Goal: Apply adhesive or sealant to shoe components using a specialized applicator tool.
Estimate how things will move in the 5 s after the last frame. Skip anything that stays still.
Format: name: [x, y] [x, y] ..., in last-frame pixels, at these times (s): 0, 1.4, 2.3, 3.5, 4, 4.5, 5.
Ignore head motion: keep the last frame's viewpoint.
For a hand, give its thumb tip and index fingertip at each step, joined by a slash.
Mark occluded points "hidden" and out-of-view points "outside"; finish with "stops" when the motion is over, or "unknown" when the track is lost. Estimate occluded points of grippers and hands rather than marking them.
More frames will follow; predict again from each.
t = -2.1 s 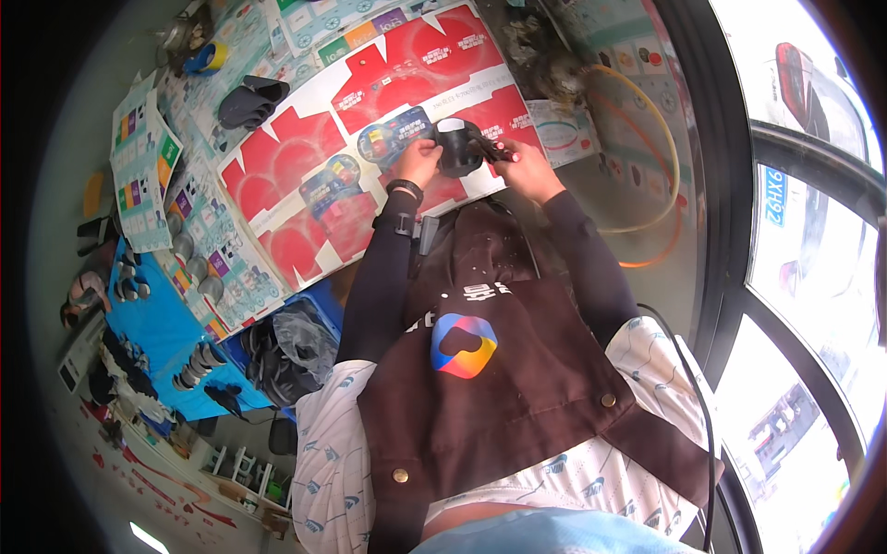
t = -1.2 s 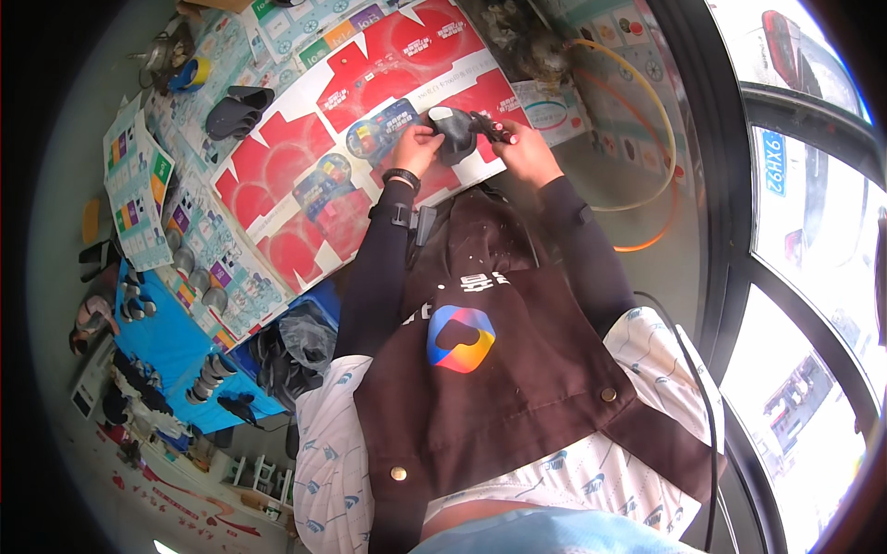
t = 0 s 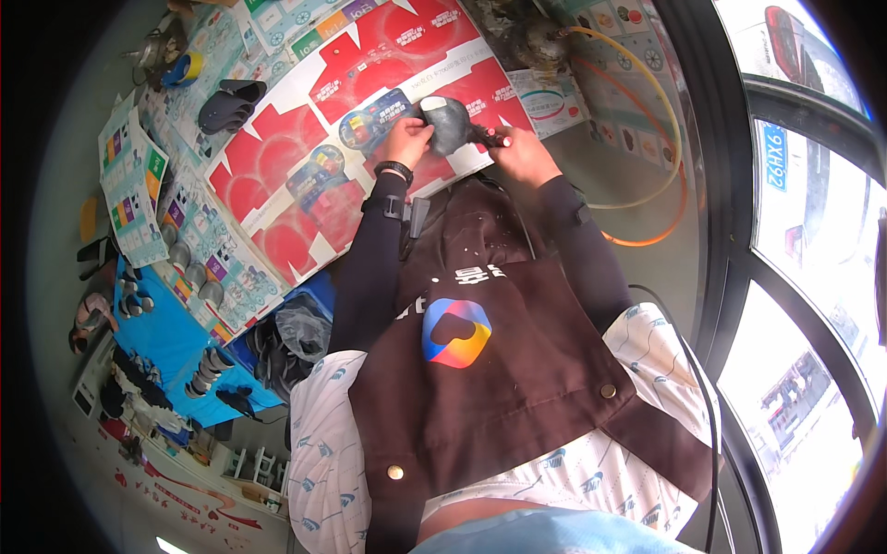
black adhesive spray gun: [486, 137] [466, 115] [481, 136] [399, 134] [381, 144] [419, 149] [467, 181]
black shoe toe cap: [445, 125] [437, 125] [439, 124] [231, 318] stops
left hand: [431, 126]/[422, 122] [358, 133]/[356, 133] [408, 131]/[407, 133] [244, 321]/[244, 323] [244, 319]/[246, 313] [209, 189]/[213, 186] [207, 147]/[209, 148]
right hand: [490, 146]/[491, 141] [473, 128]/[473, 126] [488, 146]/[484, 144] [410, 145]/[402, 135] [394, 163]/[385, 153] [432, 171]/[422, 158] [476, 203]/[466, 186]

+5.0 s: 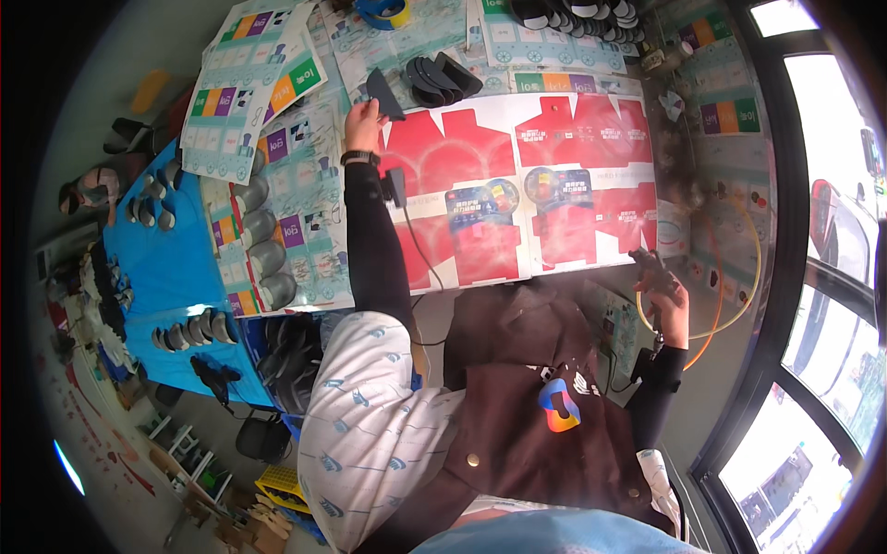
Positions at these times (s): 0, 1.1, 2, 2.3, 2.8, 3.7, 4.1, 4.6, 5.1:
black adhesive spray gun: [654, 274] [670, 235] [652, 226] [652, 223] [650, 227] [647, 232] [640, 242] [653, 229] [647, 224]
black shoe toe cap: [383, 94] [579, 223] [629, 214] [629, 212] [633, 214] [630, 215] [635, 216] [640, 218] [624, 214]
left hand: [380, 99]/[377, 102] [534, 220]/[514, 210] [583, 207]/[570, 198] [583, 205]/[573, 199] [587, 206]/[577, 200] [583, 201]/[574, 196] [588, 199]/[578, 198] [597, 205]/[584, 199] [567, 201]/[559, 190]
right hand: [656, 293]/[650, 277] [673, 252]/[666, 242] [653, 237]/[647, 233] [651, 232]/[647, 231] [652, 239]/[649, 232] [652, 240]/[644, 239] [645, 251]/[637, 249] [659, 238]/[653, 235] [647, 240]/[638, 236]

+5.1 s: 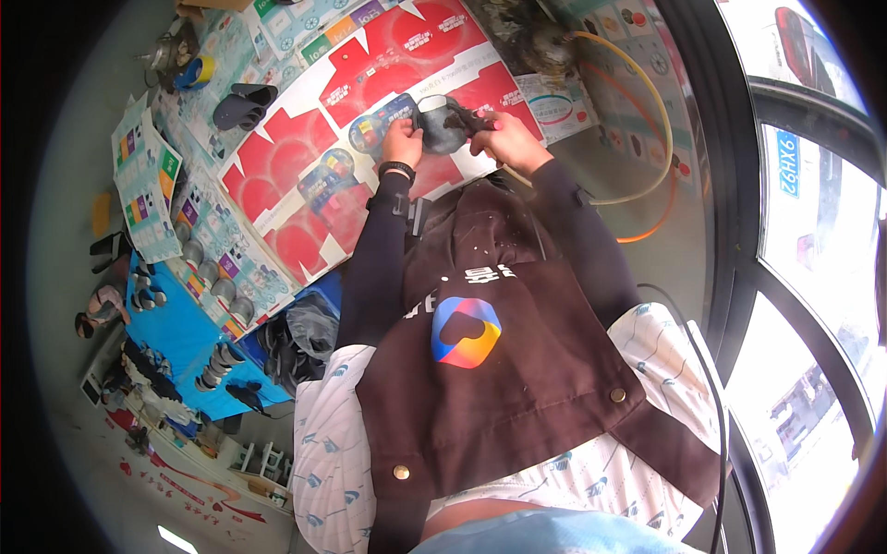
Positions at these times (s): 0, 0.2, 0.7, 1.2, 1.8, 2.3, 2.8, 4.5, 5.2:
black adhesive spray gun: [473, 122] [469, 113] [455, 112] [466, 119] [475, 108] [484, 99] [446, 134] [498, 114] [418, 128]
black shoe toe cap: [441, 125] [441, 124] [435, 128] [435, 128] [415, 130] [250, 195] [187, 215] stops
left hand: [416, 130]/[406, 122] [408, 131]/[403, 125] [368, 142]/[365, 139] [374, 139]/[374, 134] [394, 139]/[393, 142] [272, 187]/[271, 180] [213, 204]/[215, 215] [379, 160]/[369, 148] [379, 151]/[372, 148]
right hand: [477, 142]/[472, 140] [471, 128]/[465, 127] [464, 125]/[465, 127] [469, 135]/[473, 137] [490, 125]/[485, 118] [495, 115]/[482, 106] [455, 153]/[451, 139] [510, 134]/[495, 126] [434, 148]/[424, 138]

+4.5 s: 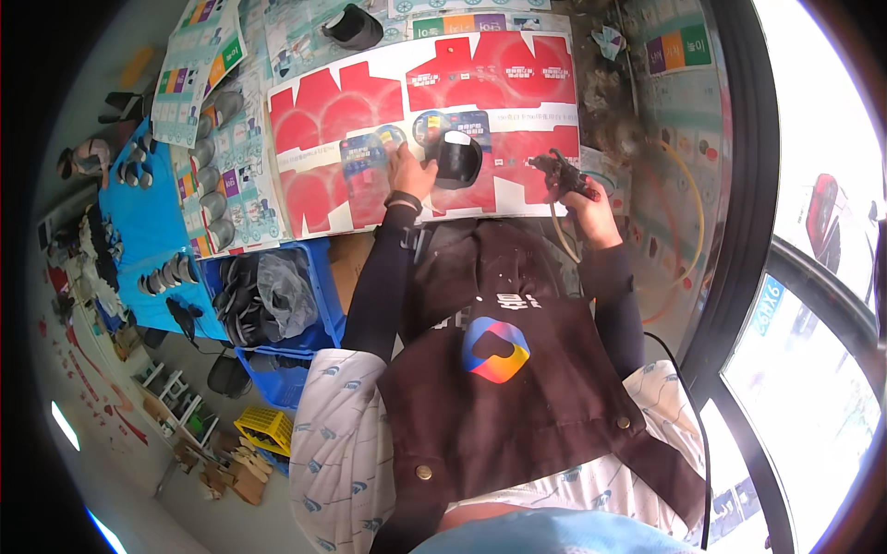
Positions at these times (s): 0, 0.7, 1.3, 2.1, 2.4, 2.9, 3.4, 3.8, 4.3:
black adhesive spray gun: [563, 175] [494, 153] [435, 141] [449, 151] [459, 146] [451, 149] [442, 167] [462, 142] [447, 147]
black shoe toe cap: [455, 159] [442, 159] [409, 145] [416, 143] [418, 144] [418, 144] stops
left hand: [431, 160]/[426, 144] [430, 152]/[424, 145] [408, 146]/[400, 141] [411, 146]/[405, 141] [410, 147]/[406, 142] [407, 146]/[407, 143] [405, 147]/[406, 144] [410, 146]/[408, 143] [406, 142]/[398, 137]
right hand: [565, 196]/[555, 183] [500, 177]/[493, 163] [443, 154]/[445, 149] [452, 154]/[458, 150] [462, 156]/[469, 152] [449, 160]/[454, 156] [445, 176]/[450, 177] [465, 151]/[471, 149] [448, 167]/[445, 161]

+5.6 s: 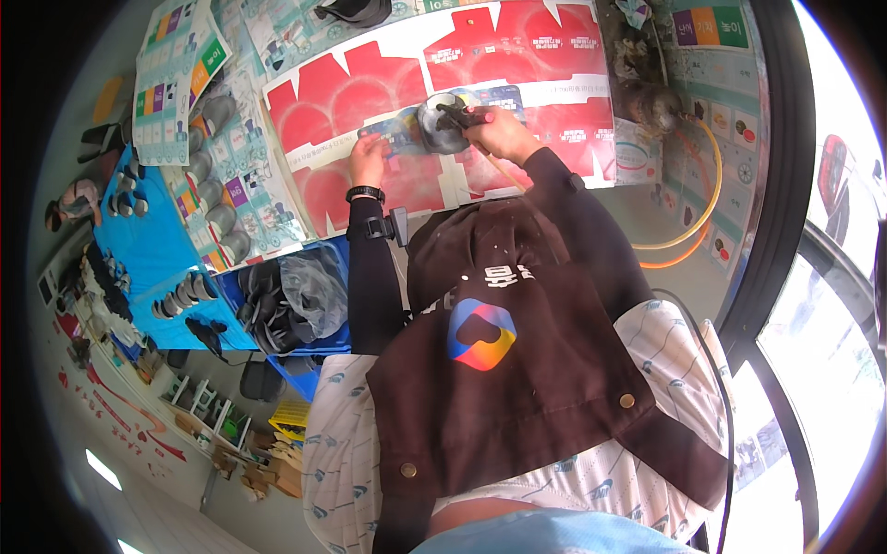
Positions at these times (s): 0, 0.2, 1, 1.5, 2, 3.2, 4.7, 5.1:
black adhesive spray gun: [464, 119] [465, 130] [533, 106] [524, 117] [522, 131] [433, 108] [398, 108] [396, 111]
black shoe toe cap: [442, 123] [442, 123] [446, 129] [215, 161] [217, 146] stops
left hand: [379, 141]/[379, 134] [383, 137]/[384, 131] [436, 126]/[431, 124] [238, 166]/[238, 166] [257, 131]/[252, 129] [366, 146]/[355, 138] [373, 125]/[365, 116] [369, 123]/[366, 116]
right hand: [472, 131]/[470, 130] [475, 141]/[472, 138] [536, 125]/[529, 112] [534, 136]/[523, 125] [519, 149]/[509, 133] [432, 130]/[433, 120] [401, 120]/[407, 116] [398, 123]/[404, 122]

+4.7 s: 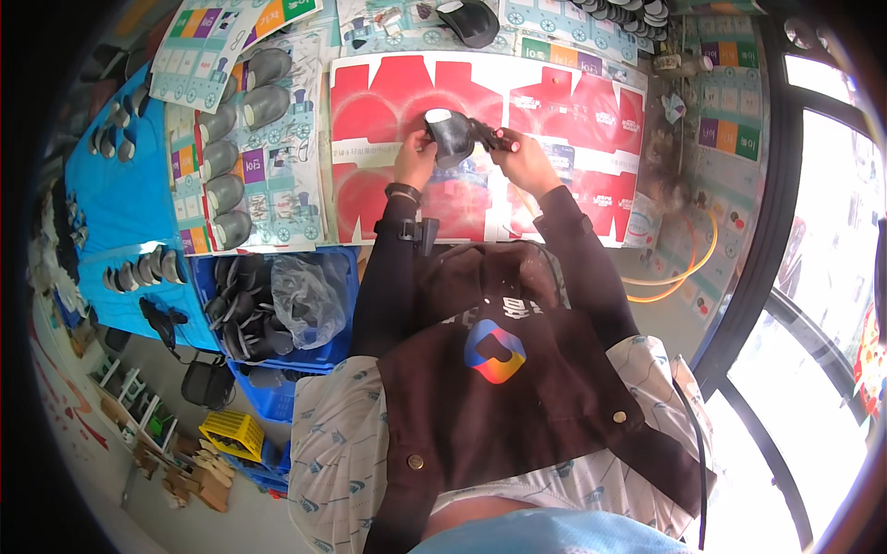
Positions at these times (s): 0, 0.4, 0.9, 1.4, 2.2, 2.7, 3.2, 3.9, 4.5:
black adhesive spray gun: [493, 138] [491, 141] [497, 144] [492, 162] [485, 151] [484, 138] [480, 125] [467, 148] [492, 149]
left hand: [434, 143]/[424, 132] [429, 140]/[423, 132] [429, 141]/[424, 133] [432, 142]/[425, 133] [429, 142]/[413, 131] [402, 141]/[389, 140] [381, 163]/[372, 156] [375, 160]/[369, 153] [407, 138]/[403, 139]
right hand: [496, 151]/[496, 148] [493, 153]/[492, 153] [495, 156]/[489, 152] [495, 169]/[489, 168] [487, 168]/[482, 151] [487, 151]/[483, 152] [480, 143]/[473, 140] [478, 159]/[472, 159] [496, 162]/[494, 160]

